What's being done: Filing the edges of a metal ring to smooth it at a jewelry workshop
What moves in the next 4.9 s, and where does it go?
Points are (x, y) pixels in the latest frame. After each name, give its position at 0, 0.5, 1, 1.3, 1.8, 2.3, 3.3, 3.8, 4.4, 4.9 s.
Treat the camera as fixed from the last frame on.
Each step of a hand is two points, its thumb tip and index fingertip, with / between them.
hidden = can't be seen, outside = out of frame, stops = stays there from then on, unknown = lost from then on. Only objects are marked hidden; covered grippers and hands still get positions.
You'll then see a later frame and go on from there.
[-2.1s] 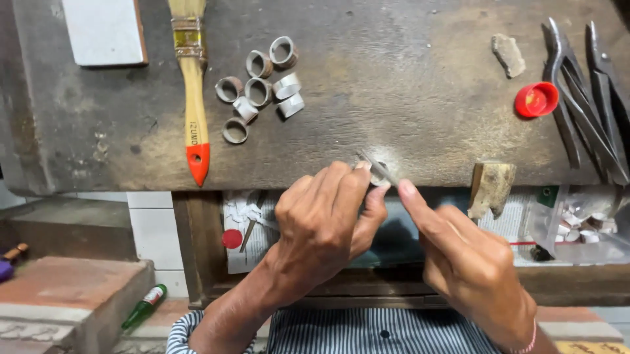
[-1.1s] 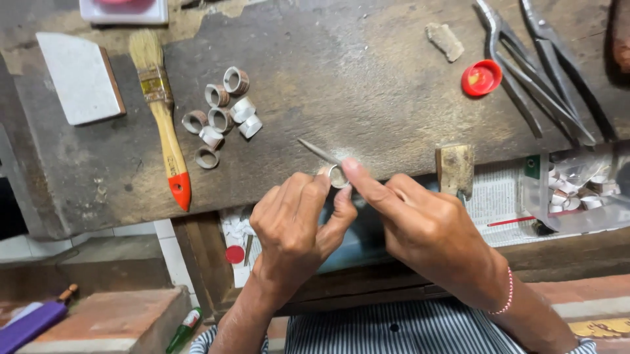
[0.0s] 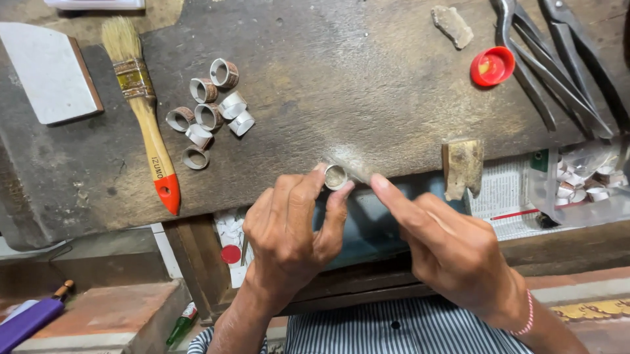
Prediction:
slim metal hand file: (356, 172) (351, 176) (349, 177) (333, 156) (347, 156) (340, 156) (355, 161) (348, 182) (335, 165) (336, 163)
left hand: (345, 181)/(323, 174) (343, 183)/(323, 171) (344, 184)/(323, 173) (339, 185)/(322, 179) (337, 186)/(323, 172) (339, 186)/(322, 176) (344, 184)/(321, 170) (338, 186)/(322, 174) (331, 190)/(323, 177) (331, 184)/(321, 173)
right hand: (407, 213)/(382, 184) (401, 220)/(382, 187) (400, 219)/(378, 192) (387, 198)/(360, 171) (397, 198)/(374, 168) (389, 200)/(367, 169) (406, 201)/(383, 171) (402, 217)/(375, 195) (393, 204)/(360, 182) (396, 199)/(361, 177)

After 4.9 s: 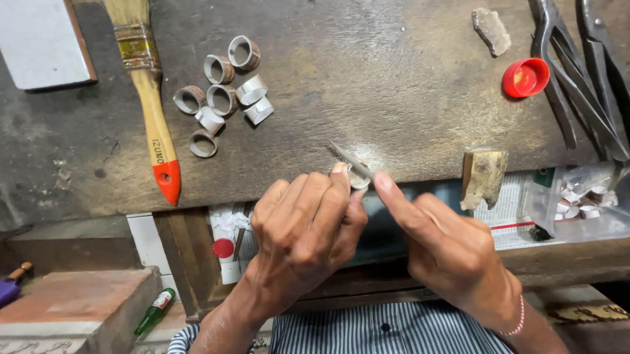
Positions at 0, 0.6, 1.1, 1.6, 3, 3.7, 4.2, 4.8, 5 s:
slim metal hand file: (356, 164) (351, 155) (349, 156) (347, 154) (344, 152) (364, 176) (358, 150) (362, 173) (339, 146)
left hand: (359, 187)/(345, 174) (364, 193)/(344, 190) (362, 189)/(348, 184) (358, 195)/(347, 194) (347, 197)/(349, 194) (357, 189)/(349, 191) (356, 192)/(348, 188) (354, 196)/(352, 190) (356, 193)/(350, 193)
right hand: (415, 207)/(383, 182) (406, 204)/(381, 174) (407, 199)/(379, 173) (401, 198)/(377, 172) (410, 197)/(369, 172) (416, 225)/(390, 197) (414, 202)/(386, 171) (415, 227)/(387, 195) (408, 189)/(368, 161)

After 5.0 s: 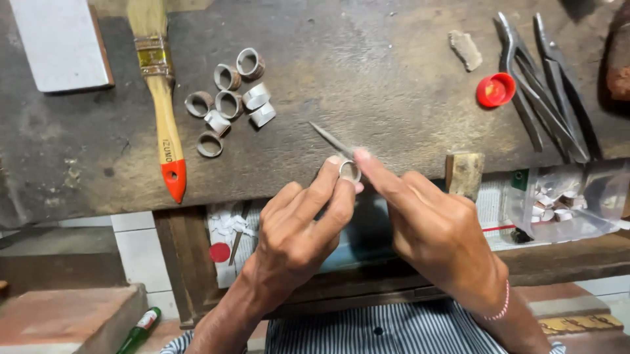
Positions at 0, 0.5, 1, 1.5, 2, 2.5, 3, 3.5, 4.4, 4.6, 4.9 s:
silver metal ring: (349, 172) (354, 170) (354, 170) (355, 170) (352, 170) (343, 183) (328, 197) (306, 203) (309, 194) (313, 193) (317, 192)
slim metal hand file: (338, 145) (352, 151) (368, 172) (365, 173) (359, 167) (355, 167) (351, 167) (359, 175) (355, 172) (356, 172) (350, 171)
left hand: (354, 187)/(349, 187) (362, 181)/(351, 182) (363, 184)/(353, 182) (364, 183)/(355, 184) (361, 181)/(350, 184) (344, 200)/(321, 168) (326, 220)/(325, 188) (320, 226)/(299, 197) (321, 217)/(313, 179) (324, 219)/(316, 177) (328, 214)/(318, 176)
right hand: (400, 186)/(365, 158) (409, 199)/(381, 171) (421, 214)/(393, 185) (416, 214)/(389, 186) (412, 211)/(385, 182) (381, 199)/(383, 166) (379, 198)/(378, 168) (384, 211)/(381, 183) (376, 201)/(370, 179) stops

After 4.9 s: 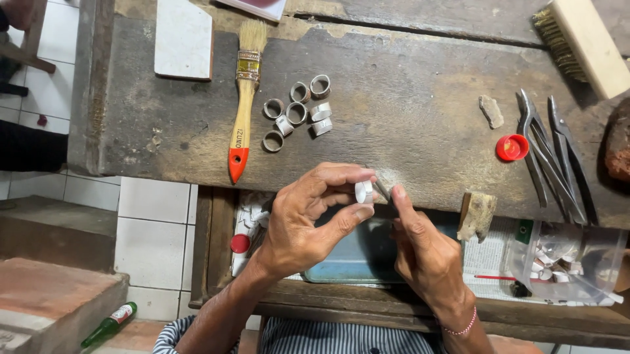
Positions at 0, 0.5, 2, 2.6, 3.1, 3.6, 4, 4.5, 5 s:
silver metal ring: (364, 192) (387, 194) (392, 187) stops
slim metal hand file: (383, 189) (399, 175) (383, 179) (393, 199) (391, 195) (386, 197) (383, 179) (382, 171) (382, 168)
left hand: (369, 212)/(369, 178) (388, 199)/(389, 176) (390, 192)/(381, 187) (392, 190)/(379, 188) (391, 188)/(379, 186) (391, 189)/(378, 191) stops
right hand: (402, 221)/(402, 196) (415, 220)/(420, 193) (416, 227)/(409, 196) (426, 245)/(412, 215) (422, 243)/(408, 213) (423, 234)/(406, 210) (427, 225)/(406, 195) (428, 216)/(403, 187) (426, 217)/(404, 188)

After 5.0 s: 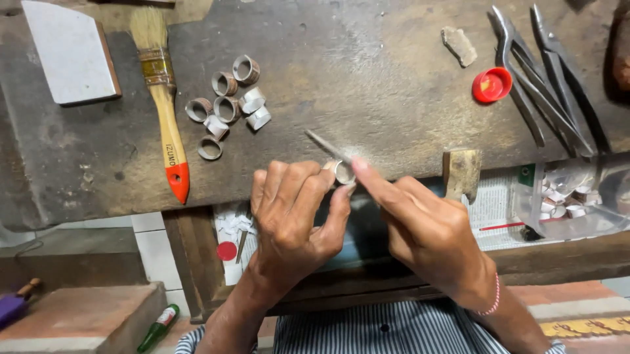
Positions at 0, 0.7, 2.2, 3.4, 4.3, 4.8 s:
slim metal hand file: (335, 150) (363, 168) (351, 167) (370, 166) (375, 169) (346, 158)
left hand: (342, 181)/(334, 182) (345, 183)/(330, 176) (342, 180)/(330, 174) (343, 183)/(329, 176) (355, 184)/(331, 165) (356, 180)/(341, 169)
right hand: (396, 195)/(362, 170) (416, 212)/(387, 187) (395, 205)/(372, 181) (413, 211)/(393, 183) (413, 210)/(399, 181) (397, 197)/(371, 170)

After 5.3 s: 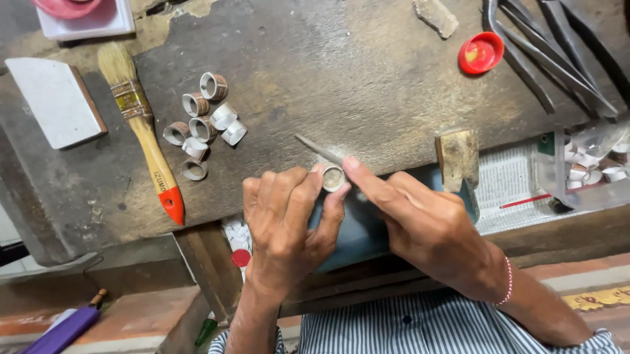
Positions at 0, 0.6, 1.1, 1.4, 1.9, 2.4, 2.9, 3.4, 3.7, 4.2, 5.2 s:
silver metal ring: (333, 178) (334, 178) (333, 179) (332, 178) (348, 202) (386, 223) (374, 221) (369, 221) (383, 223) (376, 216) (371, 220)
slim metal hand file: (326, 153) (349, 178) (347, 174) (352, 167) (362, 174) (379, 200) (395, 190) (375, 205) (380, 197) (378, 173) (360, 169)
left hand: (343, 183)/(322, 175) (344, 181)/(324, 173) (345, 184)/(322, 176) (342, 182)/(321, 178) (359, 213)/(334, 196) (389, 244)/(384, 221) (380, 240)/(368, 207) (379, 232)/(365, 216) (389, 236)/(382, 224) (384, 228)/(376, 226) (389, 233)/(359, 227)
right hand: (386, 192)/(355, 165) (407, 214)/(377, 191) (399, 214)/(373, 188) (405, 206)/(379, 179) (397, 209)/(385, 184) (400, 224)/(397, 216) (411, 220)/(401, 192) (396, 228)/(396, 204) (401, 214)/(402, 201) (407, 208)/(404, 180) (393, 207)/(393, 183)

